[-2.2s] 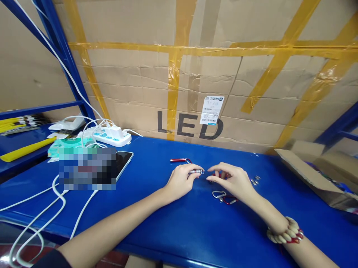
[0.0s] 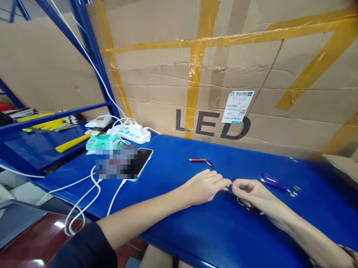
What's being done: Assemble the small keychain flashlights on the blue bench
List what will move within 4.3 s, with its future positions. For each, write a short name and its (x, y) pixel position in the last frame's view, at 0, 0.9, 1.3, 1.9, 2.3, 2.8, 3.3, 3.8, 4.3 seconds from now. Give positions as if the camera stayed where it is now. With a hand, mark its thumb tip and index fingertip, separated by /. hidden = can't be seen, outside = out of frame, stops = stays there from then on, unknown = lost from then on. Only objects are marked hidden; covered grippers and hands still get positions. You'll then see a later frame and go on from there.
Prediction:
left hand: (226, 189)/(228, 185) (228, 188)/(230, 191) (229, 193)/(231, 196) (227, 190)/(232, 187) (225, 190)/(227, 190) (227, 191)/(227, 192) (227, 190)/(228, 192) (228, 189)/(231, 185) (225, 188)/(232, 185)
right hand: (227, 189)/(235, 196) (235, 188)/(237, 187) (234, 190)/(236, 191) (230, 188)/(235, 190) (229, 188)/(235, 191) (233, 195)/(237, 193) (239, 187)/(240, 196) (231, 182)/(237, 198) (230, 187)/(236, 202)

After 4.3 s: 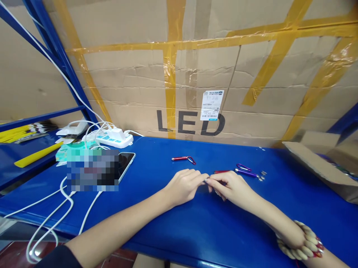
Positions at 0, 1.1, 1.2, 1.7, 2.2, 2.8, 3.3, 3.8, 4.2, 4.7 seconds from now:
silver keychain flashlight body: (204, 181) (203, 175) (203, 176) (169, 142) (139, 139) (198, 169) (202, 178) (202, 180) (201, 180) (203, 176)
small flashlight end cap: hidden (207, 175) (205, 176) hidden hidden (200, 169) hidden hidden hidden hidden
left hand: (201, 181)/(208, 177) (202, 177)/(205, 177) (201, 178)/(203, 178) (168, 146)/(171, 145) (139, 141)/(141, 140) (195, 171)/(198, 171) (199, 180)/(202, 181) (201, 184)/(203, 183) (203, 183)/(203, 182) (201, 179)/(203, 179)
right hand: (205, 179)/(212, 193) (209, 177)/(208, 174) (209, 178)/(207, 175) (208, 173)/(206, 165) (208, 174)/(207, 164) (206, 178)/(202, 168) (208, 178)/(206, 178) (206, 179)/(207, 182) stops

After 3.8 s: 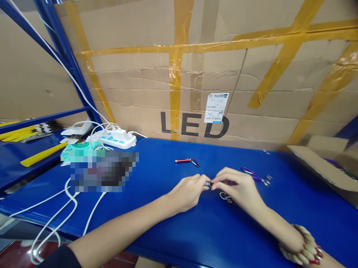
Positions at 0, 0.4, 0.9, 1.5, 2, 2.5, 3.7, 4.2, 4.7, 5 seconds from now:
silver keychain flashlight body: (208, 184) (207, 183) (209, 180) (207, 180) (208, 182) (206, 181) (206, 175) (207, 179) (206, 187) (206, 188)
small flashlight end cap: hidden hidden hidden hidden (211, 182) (211, 181) (210, 175) hidden hidden hidden
left hand: (207, 187)/(208, 187) (209, 186)/(208, 185) (206, 182)/(208, 182) (205, 182)/(207, 182) (206, 184)/(208, 186) (207, 183)/(212, 182) (206, 178)/(211, 175) (207, 181)/(211, 182) (207, 189)/(206, 189) (206, 189)/(204, 190)
right hand: (212, 183)/(212, 185) (209, 184)/(212, 187) (209, 179)/(213, 187) (219, 180)/(211, 179) (218, 180)/(213, 181) (212, 180)/(213, 185) (214, 172)/(216, 177) (218, 181)/(212, 180) (213, 186)/(213, 188) (210, 188)/(213, 190)

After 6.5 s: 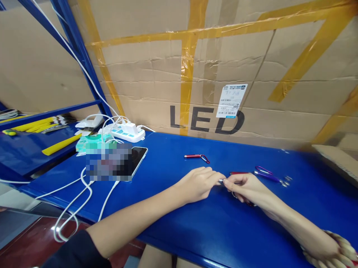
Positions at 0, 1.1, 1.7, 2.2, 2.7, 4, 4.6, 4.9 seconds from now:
right hand: (220, 183)/(228, 191) (226, 181)/(227, 184) (225, 184)/(227, 185) (225, 181)/(227, 183) (229, 183)/(229, 190) (221, 183)/(228, 194) (230, 180)/(227, 178) (227, 184)/(228, 184)

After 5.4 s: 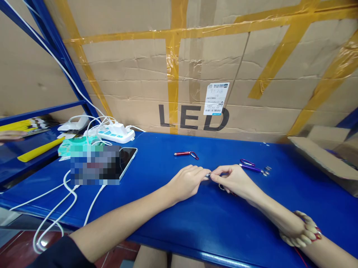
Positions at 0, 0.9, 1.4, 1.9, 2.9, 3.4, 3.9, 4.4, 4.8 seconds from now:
silver keychain flashlight body: (207, 176) (205, 170) (207, 174) (205, 176) (207, 174) (207, 173) (207, 178) (208, 174) (204, 169)
small flashlight end cap: hidden hidden hidden (209, 176) (210, 175) (211, 174) (210, 179) (211, 174) (221, 160)
left hand: (204, 178)/(209, 175) (204, 173)/(206, 172) (205, 178)/(208, 177) (204, 179)/(208, 175) (205, 176)/(209, 175) (207, 176)/(208, 175) (207, 180)/(205, 181) (208, 178)/(208, 175) (208, 170)/(207, 170)
right hand: (207, 177)/(210, 180) (211, 173)/(211, 169) (216, 173)/(212, 176) (212, 175)/(211, 178) (208, 176)/(212, 176) (210, 174)/(213, 176) (212, 177)/(216, 186) (208, 176)/(217, 188) (220, 162)/(226, 175)

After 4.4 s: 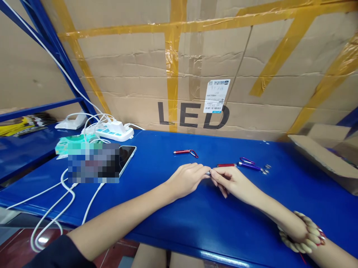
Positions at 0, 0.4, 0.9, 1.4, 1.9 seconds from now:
silver keychain flashlight body: (208, 173) (204, 167) (201, 163) (200, 164) (201, 167)
small flashlight end cap: (210, 173) (221, 159) (217, 171) (217, 172) hidden
left hand: (208, 176)/(208, 174) (207, 169)/(206, 169) (204, 165)/(202, 165) (204, 166)/(202, 165) (206, 169)/(204, 167)
right hand: (207, 175)/(217, 186) (220, 160)/(226, 174) (218, 172)/(233, 182) (220, 159)/(220, 163) (216, 171)/(216, 172)

